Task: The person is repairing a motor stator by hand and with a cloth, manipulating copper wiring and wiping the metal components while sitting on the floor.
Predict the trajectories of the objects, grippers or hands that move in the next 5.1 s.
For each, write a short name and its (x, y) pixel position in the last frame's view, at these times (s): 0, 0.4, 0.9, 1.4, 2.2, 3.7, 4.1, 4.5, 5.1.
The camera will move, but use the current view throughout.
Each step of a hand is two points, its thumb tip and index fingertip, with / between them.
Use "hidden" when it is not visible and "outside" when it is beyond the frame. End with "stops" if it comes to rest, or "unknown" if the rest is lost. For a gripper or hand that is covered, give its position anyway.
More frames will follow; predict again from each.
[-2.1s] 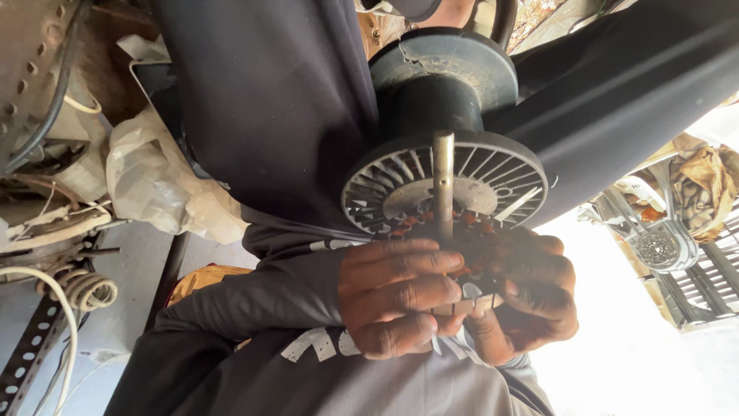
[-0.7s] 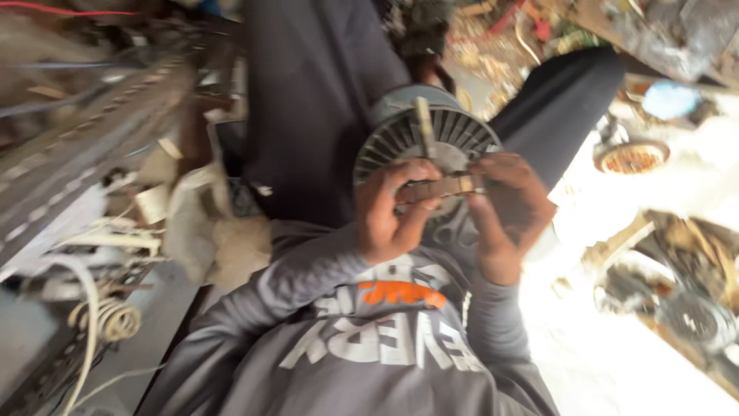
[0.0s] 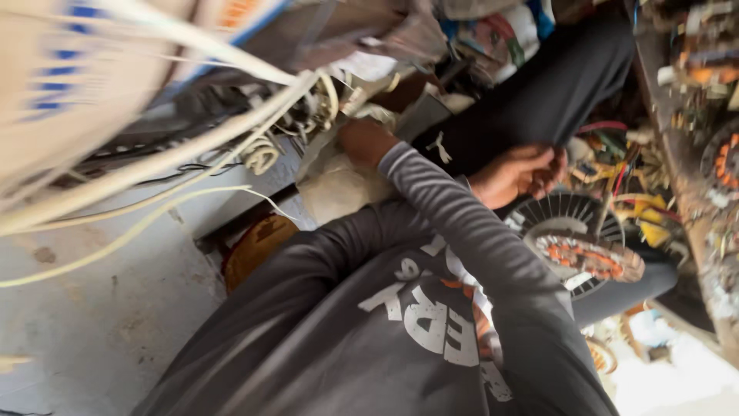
motor stator with copper windings and shaft: (587, 257) (587, 257) (587, 257) (587, 257) (587, 257) (587, 257) (587, 257) (587, 257) (574, 269)
small white insulation paper piece: hidden hidden hidden hidden hidden (538, 298) (537, 297) (548, 303) (584, 275)
left hand: (545, 146)/(560, 159) (551, 142)/(567, 152) (564, 143)/(580, 151) (573, 160)/(590, 164) (572, 156)/(584, 156) (543, 298)/(547, 294) (539, 300)/(537, 294) (547, 300)/(543, 298) (629, 273)/(659, 253)
right hand: (349, 147)/(342, 143) (363, 141)/(367, 139) (371, 145)/(380, 143) (367, 137)/(376, 137) (558, 279)/(569, 266) (524, 300)/(526, 305) (532, 302)/(530, 304) (542, 311)/(546, 314) (599, 276)/(602, 287)

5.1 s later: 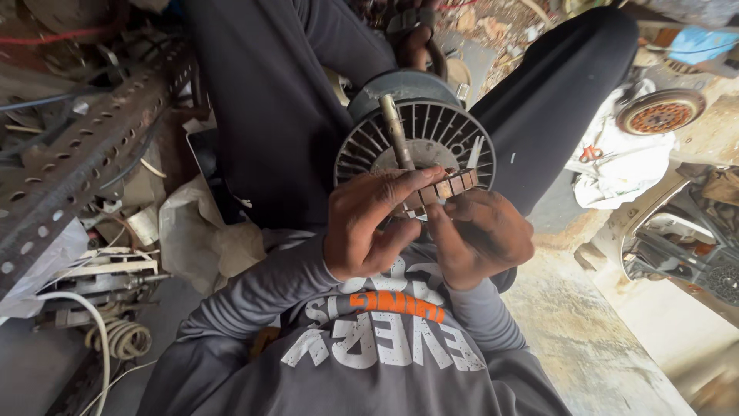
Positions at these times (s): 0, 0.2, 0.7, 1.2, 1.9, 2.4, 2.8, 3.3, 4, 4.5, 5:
motor stator with copper windings and shaft: (425, 192) (413, 186) (408, 187) (411, 185) (398, 172) (403, 180) (394, 167) (387, 161) (401, 173) (422, 184) (428, 176)
small white insulation paper piece: (420, 215) hidden hidden hidden hidden (427, 197) (416, 182) (409, 176) hidden hidden hidden
left hand: (421, 219)/(430, 161) (408, 231)/(403, 165) (414, 211)/(404, 166) (404, 227)/(407, 182) (386, 223)/(402, 170) (414, 211)/(403, 175) (412, 198)/(400, 174) (403, 179)/(397, 174) (410, 205)/(398, 138) (394, 207)/(388, 153) (410, 231)/(405, 221)
right hand: (433, 201)/(449, 204) (420, 218)/(442, 202) (431, 202)/(444, 197) (415, 243)/(445, 229) (400, 212)/(423, 211) (418, 214)/(441, 194) (414, 189)/(440, 182) (418, 187)/(444, 180) (435, 198)/(450, 179) (448, 211)/(456, 191) (451, 217)/(457, 209)

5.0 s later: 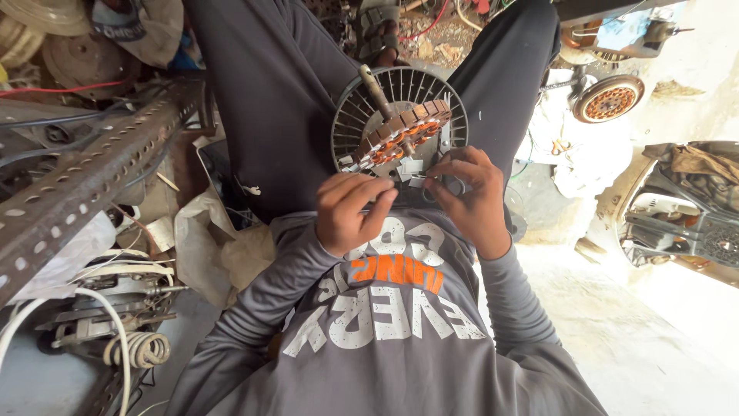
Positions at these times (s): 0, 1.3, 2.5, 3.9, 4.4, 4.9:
small white insulation paper piece: (417, 181) hidden hidden (414, 201) (402, 198) (396, 167)
left hand: (392, 192)/(385, 180) (246, 229)/(246, 216) (215, 225)/(216, 214) (405, 215)/(403, 215) (403, 203)/(395, 205) (393, 145)/(384, 107)
right hand: (429, 184)/(432, 173) outside (428, 160)/(429, 152) (420, 208)/(423, 214) (415, 209)/(415, 204) (415, 157)/(428, 153)

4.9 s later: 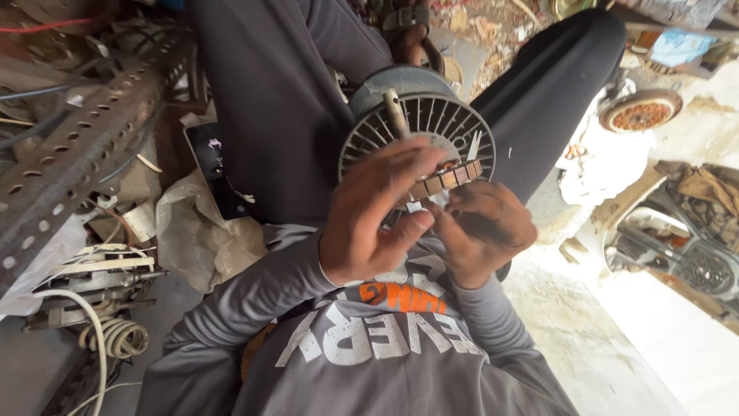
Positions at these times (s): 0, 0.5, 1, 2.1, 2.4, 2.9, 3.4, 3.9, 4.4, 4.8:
motor stator with copper windings and shaft: (425, 183) (420, 181) (415, 178) (412, 184) (423, 190) (441, 158) (441, 158) (441, 158) (441, 158) (429, 178)
small white insulation paper piece: hidden hidden hidden hidden hidden (430, 220) (439, 235) (430, 240) (445, 216) (419, 203)
left hand: (424, 212)/(421, 166) (426, 211)/(427, 152) (426, 204)/(414, 149) (402, 221)/(368, 180) (385, 242)/(352, 202) (409, 221)/(407, 219) (435, 246)/(433, 237) (422, 253)/(420, 251) (430, 226)/(432, 212) (408, 197)/(418, 141)
right hand: (439, 200)/(454, 200) (429, 210)/(446, 194) (436, 204)/(444, 194) (456, 190)/(470, 176) (435, 221)/(442, 202) (434, 226)/(443, 224) (437, 241)/(441, 241) (430, 244)/(427, 251) (447, 221)/(464, 211) (427, 191)/(449, 190)

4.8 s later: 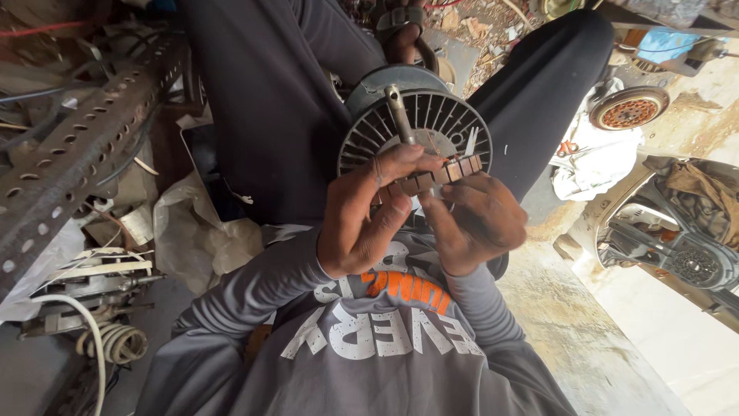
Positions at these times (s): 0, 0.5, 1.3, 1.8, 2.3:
motor stator with copper windings and shaft: (425, 179) (417, 186) (409, 196) (410, 200) (417, 188)
small white insulation paper piece: (416, 203) (412, 197) (407, 187) (407, 183) hidden
left hand: (405, 197)/(413, 142) (417, 206)/(385, 146) (410, 208)/(369, 158) (402, 200)/(365, 147) (412, 195)/(405, 143)
right hand: (424, 192)/(446, 190) (424, 186)/(442, 179) (412, 190)/(441, 177) (419, 189)/(443, 173) (435, 192)/(457, 171)

